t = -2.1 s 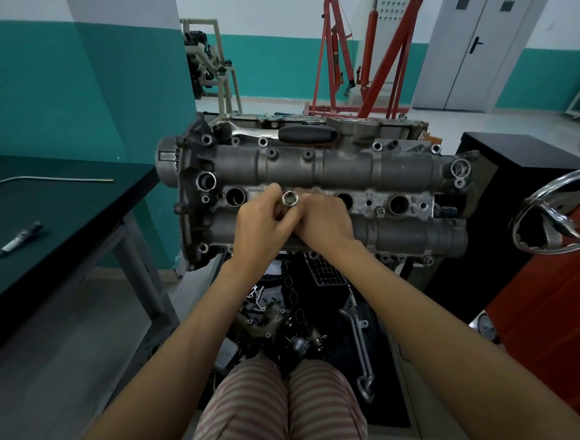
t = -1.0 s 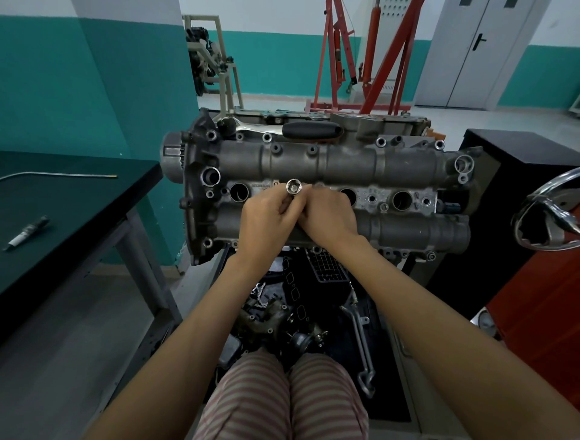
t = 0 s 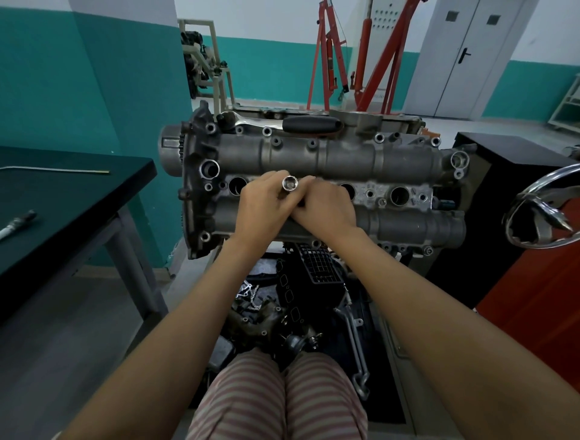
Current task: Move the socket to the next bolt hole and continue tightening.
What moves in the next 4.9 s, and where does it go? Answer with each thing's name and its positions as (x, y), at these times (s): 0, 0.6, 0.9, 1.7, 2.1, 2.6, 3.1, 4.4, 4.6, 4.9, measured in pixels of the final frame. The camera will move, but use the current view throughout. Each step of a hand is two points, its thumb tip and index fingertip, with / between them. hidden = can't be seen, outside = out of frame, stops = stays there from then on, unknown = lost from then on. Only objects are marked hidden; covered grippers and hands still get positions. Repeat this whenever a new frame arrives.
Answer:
chrome socket with extension bar: (290, 184) (298, 178) (295, 175) (299, 175) (294, 174) (293, 175) (297, 171) (293, 170) stops
left hand: (306, 178)/(279, 196) (299, 182)/(287, 194) (306, 177)/(291, 198) (300, 184)/(287, 198) (300, 177)/(286, 199) (297, 183)/(285, 196) (298, 185)/(287, 196) (296, 183)/(285, 201) (302, 176)/(282, 204) (296, 182)/(285, 199)
right hand: (283, 194)/(297, 196) (293, 190)/(300, 192) (290, 190)/(301, 194) (294, 190)/(302, 190) (288, 190)/(296, 189) (290, 189)/(297, 186) (291, 191)/(298, 193) (289, 189)/(301, 183) (288, 187)/(297, 192) (289, 189)/(300, 185)

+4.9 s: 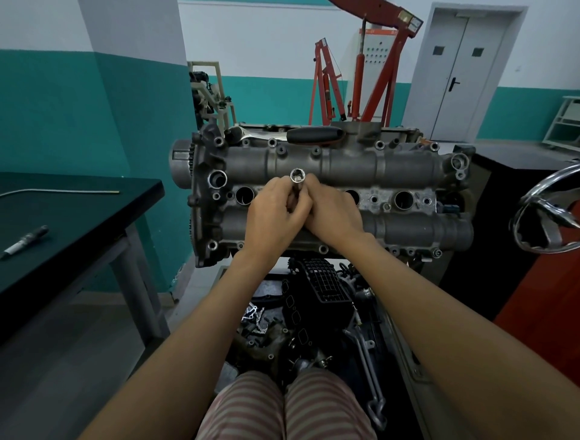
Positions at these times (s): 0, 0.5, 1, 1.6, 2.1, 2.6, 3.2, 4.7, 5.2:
right hand: (295, 196)/(306, 192) (295, 197)/(307, 194) (298, 197)/(304, 195) (300, 199)/(307, 205) (299, 197)/(306, 202) (298, 197)/(306, 203) (294, 196)/(303, 195) (298, 197)/(306, 201) (296, 197)/(302, 200)

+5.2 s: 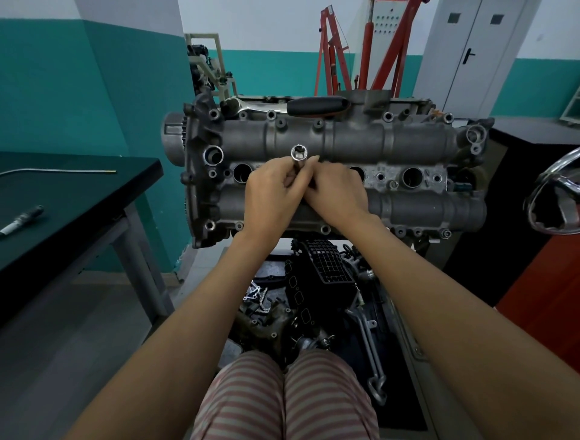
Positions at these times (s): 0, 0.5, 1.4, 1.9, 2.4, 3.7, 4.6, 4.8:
left hand: (312, 157)/(289, 188) (307, 157)/(290, 186) (302, 162)/(292, 175) (303, 163)/(291, 175) (305, 159)/(294, 176) (309, 157)/(293, 182) (305, 163)/(292, 176) (310, 157)/(292, 183)

